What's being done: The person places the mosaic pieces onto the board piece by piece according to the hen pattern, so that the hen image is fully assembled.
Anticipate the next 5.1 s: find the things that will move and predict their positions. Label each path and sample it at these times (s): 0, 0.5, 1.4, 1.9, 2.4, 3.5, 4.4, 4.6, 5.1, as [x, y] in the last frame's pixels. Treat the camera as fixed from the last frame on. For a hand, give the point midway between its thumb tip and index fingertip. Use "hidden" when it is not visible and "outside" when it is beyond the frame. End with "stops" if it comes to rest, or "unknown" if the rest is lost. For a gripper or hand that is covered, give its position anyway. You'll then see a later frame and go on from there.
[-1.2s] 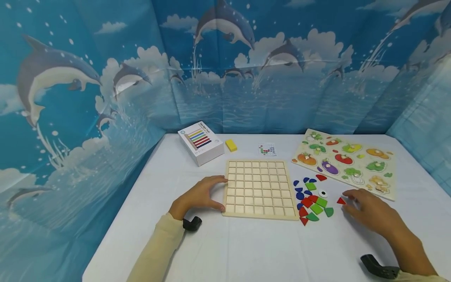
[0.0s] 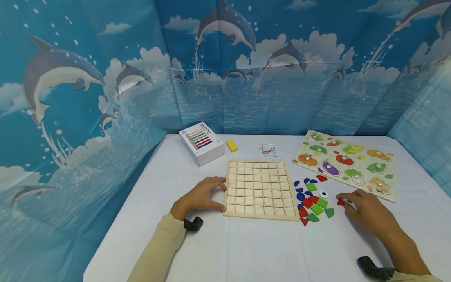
red triangle mosaic piece: [340, 203] [340, 203] [341, 201] [325, 179] [282, 161] [233, 176] stops
right hand: [346, 205] [346, 205] [350, 205] [332, 182] [290, 163] [242, 176] stops

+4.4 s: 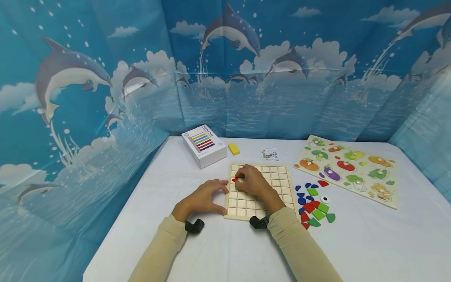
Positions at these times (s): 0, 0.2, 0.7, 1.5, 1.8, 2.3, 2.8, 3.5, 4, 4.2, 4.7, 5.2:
right hand: [243, 181] [244, 181] [243, 181] [252, 171] [288, 163] [324, 190] [333, 192] [332, 186] [333, 186] [333, 186] [334, 188] [334, 190]

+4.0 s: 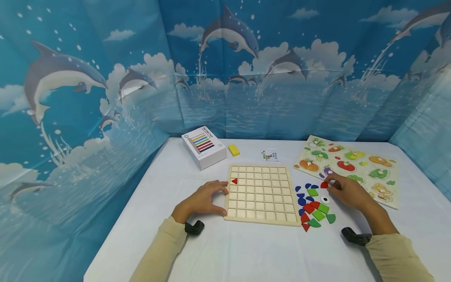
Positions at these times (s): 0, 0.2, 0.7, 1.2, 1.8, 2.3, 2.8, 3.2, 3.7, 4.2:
red quarter-circle mosaic piece: [324, 186] [324, 186] [324, 187] [324, 188] [314, 181] [285, 169] [254, 168] [242, 173] stops
right hand: [333, 187] [333, 187] [333, 189] [333, 191] [323, 183] [294, 171] [263, 169] [252, 175] stops

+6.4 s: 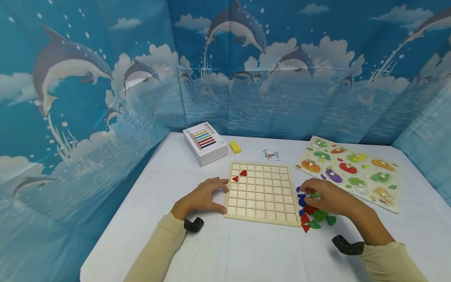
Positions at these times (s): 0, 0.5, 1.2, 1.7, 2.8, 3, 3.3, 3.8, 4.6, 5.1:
white eye mosaic tile: [327, 202] [327, 202] [327, 197] [327, 196] [327, 197] [327, 197] [327, 197] [327, 197] [283, 178] [248, 176]
right hand: [309, 198] [335, 206] [333, 201] [334, 199] [334, 200] [334, 200] [334, 200] [333, 201] [291, 180] [256, 178]

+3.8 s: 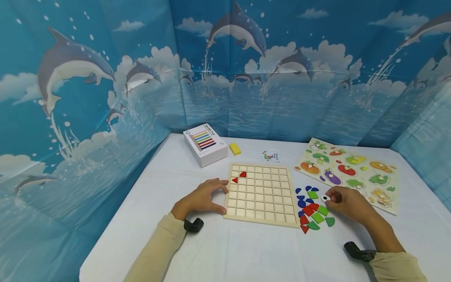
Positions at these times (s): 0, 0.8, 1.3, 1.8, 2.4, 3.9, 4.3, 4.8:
white eye mosaic tile: [326, 198] [283, 179] [247, 177] [242, 181] stops
right hand: [332, 202] [290, 181] [256, 179] [251, 182] [250, 181] [328, 209] stops

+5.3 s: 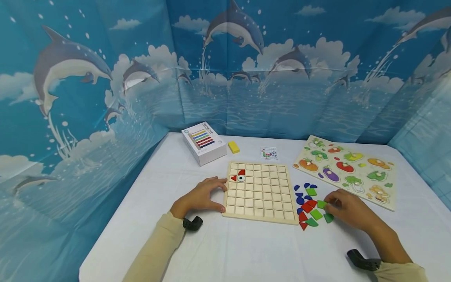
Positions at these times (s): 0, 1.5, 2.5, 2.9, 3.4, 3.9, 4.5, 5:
light green square mosaic tile: [322, 204] [300, 190] [240, 184] stops
right hand: [330, 207] [309, 192] [250, 185] [250, 187] [249, 188] [249, 188] [283, 188] [320, 192]

